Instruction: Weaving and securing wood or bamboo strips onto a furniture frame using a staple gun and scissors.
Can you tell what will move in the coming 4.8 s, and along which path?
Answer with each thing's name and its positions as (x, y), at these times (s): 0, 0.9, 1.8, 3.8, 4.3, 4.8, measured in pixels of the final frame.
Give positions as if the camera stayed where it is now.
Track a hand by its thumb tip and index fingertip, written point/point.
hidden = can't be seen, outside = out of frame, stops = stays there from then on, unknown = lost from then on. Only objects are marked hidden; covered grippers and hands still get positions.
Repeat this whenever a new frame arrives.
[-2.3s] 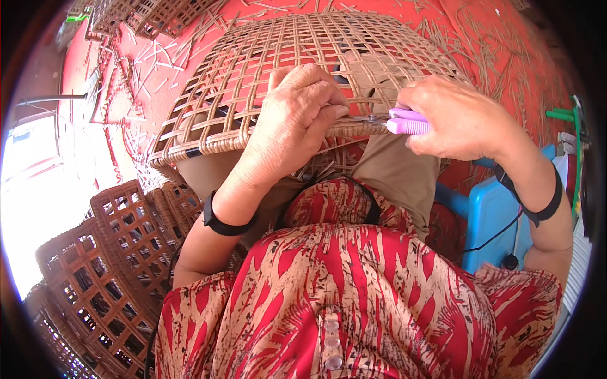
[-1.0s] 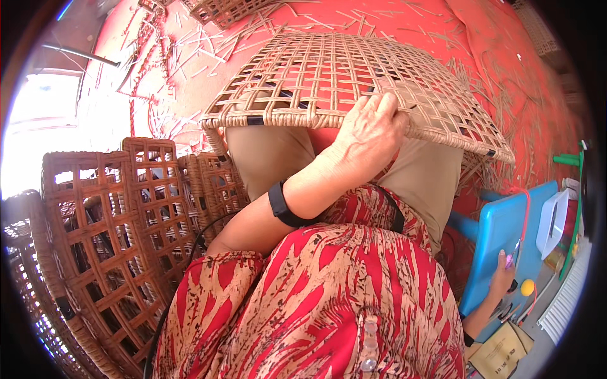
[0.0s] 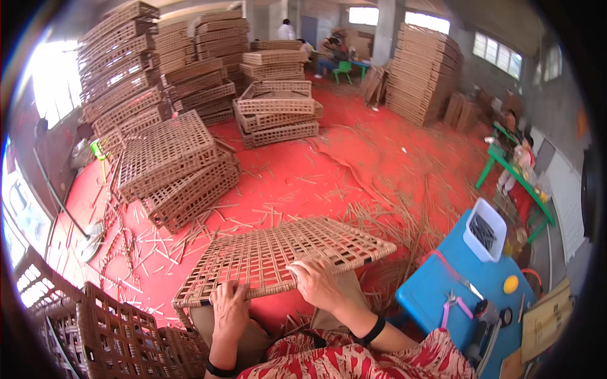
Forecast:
woven rattan furniture frame: (280, 256) (265, 247) (252, 210) hidden hidden (243, 199)
bunch of long rattan strips: hidden hidden hidden (409, 285) (398, 282) (328, 268)
left hand: (251, 304)/(249, 289) (192, 266)/(188, 253) (194, 196)/(192, 193) unknown
right hand: (297, 278)/(290, 265) (291, 233)/(291, 230) (334, 162)/(329, 156) (399, 301)/(404, 304) (390, 289)/(389, 293) (337, 270)/(335, 273)

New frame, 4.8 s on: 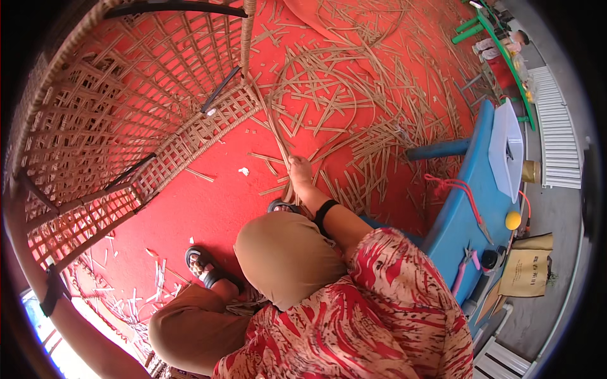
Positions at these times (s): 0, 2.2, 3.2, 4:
woven rattan furniture frame: (133, 109) (128, 119) (132, 206) (141, 350)
bunch of long rattan strips: (285, 152) (311, 157) hidden (232, 367)
left hand: (22, 180)/(18, 169) (25, 179)/(19, 165) (61, 218)/(58, 215) (74, 295)/(67, 283)

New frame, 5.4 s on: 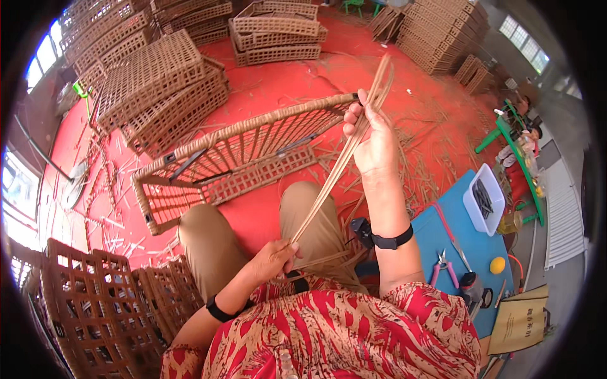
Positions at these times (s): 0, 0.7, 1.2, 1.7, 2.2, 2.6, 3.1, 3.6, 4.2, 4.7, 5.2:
woven rattan furniture frame: (245, 152) (245, 152) (245, 152) (245, 152) (245, 152) (245, 152) (245, 152) (245, 152) (245, 152) (274, 144) (278, 150)
bunch of long rattan strips: (341, 161) (331, 124) (329, 156) (334, 169) (325, 169) (309, 163) (291, 168) (307, 161) (330, 151) (477, 165) (408, 183)
left hand: (295, 244)/(298, 256) (302, 122)/(271, 104) (248, 120)/(265, 121) (249, 131)/(259, 122) (241, 132)/(253, 123) (274, 145)/(276, 138) (277, 147)/(274, 145) (291, 163)/(291, 158) (301, 153)/(301, 151) (253, 127)/(250, 115) (237, 131)/(241, 126)
right hand: (371, 105)/(358, 94) (346, 136)/(335, 109) (326, 160)/(326, 137) (336, 151)/(320, 163) (325, 149)/(312, 153) (315, 152)/(305, 147) (291, 167)/(290, 158) (308, 166)/(304, 160) (328, 166)/(320, 164) (489, 141)/(477, 130) (404, 184)/(396, 178)

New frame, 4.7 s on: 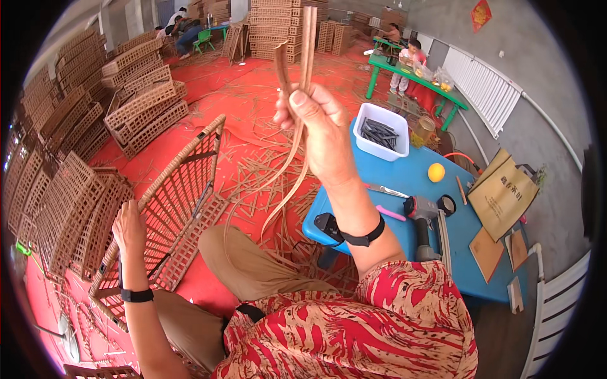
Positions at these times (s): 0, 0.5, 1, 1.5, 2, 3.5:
woven rattan furniture frame: (171, 218) (177, 221) (175, 228) (186, 210) (190, 209) (166, 236)
bunch of long rattan strips: (300, 123) (270, 180) (225, 191) (212, 216) (211, 217) (205, 210)
left hand: (144, 217)/(137, 209) (135, 228)/(135, 222) (144, 245)/(132, 228) (171, 223)/(166, 214) (175, 217)/(174, 213) (162, 190)/(164, 192)
right hand: (293, 94)/(279, 94) (265, 184)/(257, 184) (228, 212)/(220, 206) (201, 230)/(192, 233) (198, 227)/(193, 226) (189, 214)/(182, 213)

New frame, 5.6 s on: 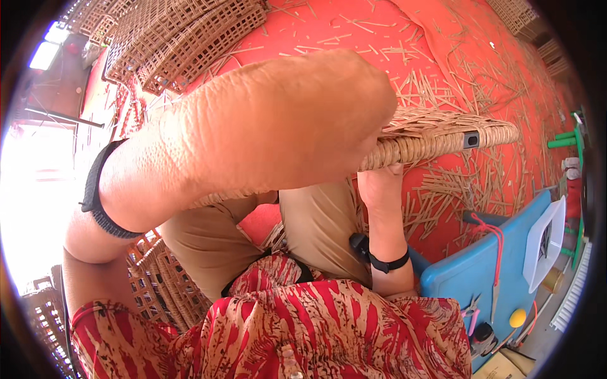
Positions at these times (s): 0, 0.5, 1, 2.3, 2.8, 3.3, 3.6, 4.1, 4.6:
woven rattan furniture frame: (403, 133) (399, 140) (439, 139) (385, 142) (365, 142) (321, 162) (323, 167) (317, 174) (308, 169)
bunch of long rattan strips: (395, 170) hidden hidden (377, 185) (383, 168) (384, 170) (381, 171) stops
left hand: (360, 127)/(352, 115) (339, 150)/(333, 134) (346, 173)/(396, 137) (365, 184)/(364, 158) (365, 158)/(354, 135) (385, 176)/(355, 153) (391, 170)/(358, 157) (377, 167)/(360, 143) (375, 157)/(367, 137)
right hand: (360, 158)/(369, 135) (358, 173)/(364, 147) (365, 167)/(378, 132) (345, 171)/(346, 163) (342, 167)/(336, 170) (344, 167)/(338, 175) (344, 165)/(337, 170) (345, 166)/(342, 165) (342, 166)/(341, 172)

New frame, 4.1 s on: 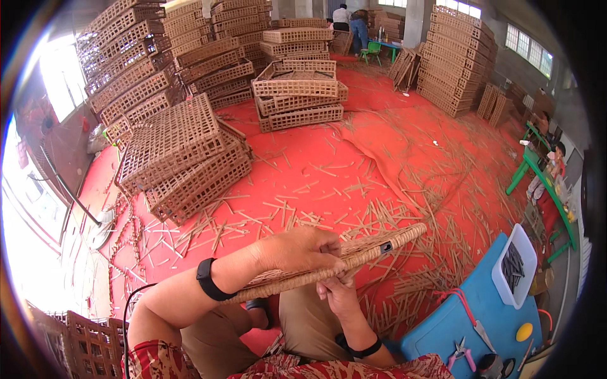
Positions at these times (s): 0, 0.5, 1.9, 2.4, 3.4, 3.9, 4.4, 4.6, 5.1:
woven rattan furniture frame: (308, 275) (303, 273) (358, 249) (353, 255) (349, 251) (351, 247) (349, 240) stops
left hand: (339, 266)/(330, 257) (337, 261)/(334, 253) (330, 267)/(336, 250) (328, 268)/(329, 258) (319, 251)/(324, 244) (316, 257)/(324, 252) (326, 265)/(340, 252) (328, 268)/(346, 249) (325, 262)/(343, 247)
right hand: (325, 275)/(324, 275) (324, 275)/(323, 280) (327, 277)/(320, 270) (327, 279)/(323, 279) (337, 276)/(332, 274) (341, 276)/(348, 257) (319, 303)/(315, 290) (316, 306)/(311, 293) (324, 284)/(329, 266)

